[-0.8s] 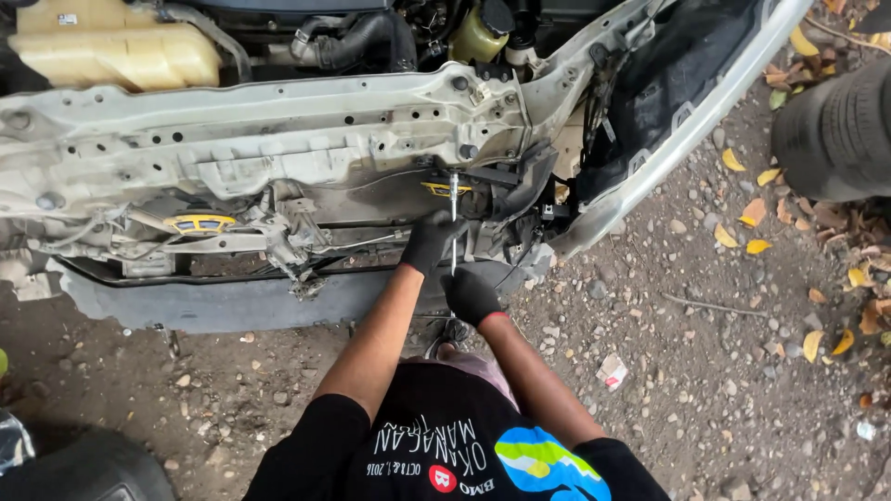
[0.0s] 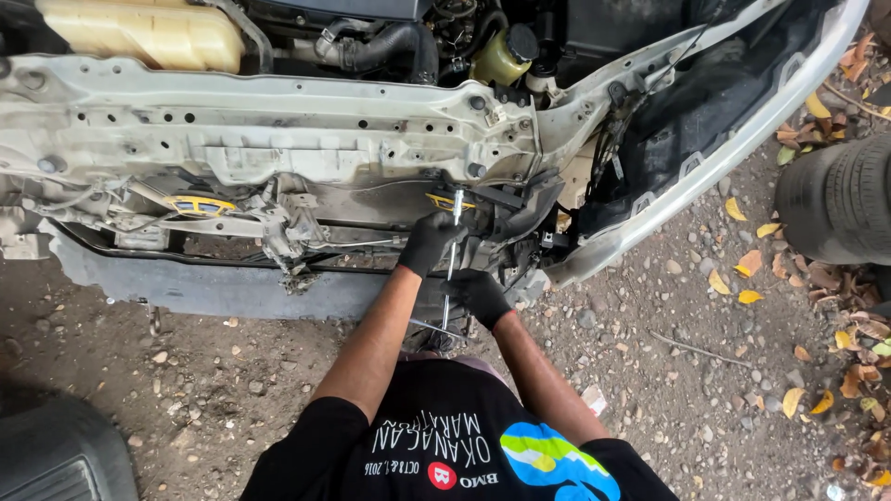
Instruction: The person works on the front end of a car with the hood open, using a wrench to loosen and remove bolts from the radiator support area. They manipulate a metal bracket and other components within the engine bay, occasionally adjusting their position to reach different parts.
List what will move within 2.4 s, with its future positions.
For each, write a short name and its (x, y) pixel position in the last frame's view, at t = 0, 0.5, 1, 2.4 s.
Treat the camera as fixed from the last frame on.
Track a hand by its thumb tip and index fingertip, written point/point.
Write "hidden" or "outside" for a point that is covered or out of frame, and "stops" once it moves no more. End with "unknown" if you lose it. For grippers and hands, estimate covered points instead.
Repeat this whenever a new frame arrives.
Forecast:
left hand: (465, 230)/(460, 231) (464, 219)/(463, 218) (456, 203)/(448, 199) (438, 217)/(437, 186)
right hand: (444, 287)/(442, 283) (450, 278)/(447, 275) (450, 270)/(448, 267) (457, 257)/(453, 255)

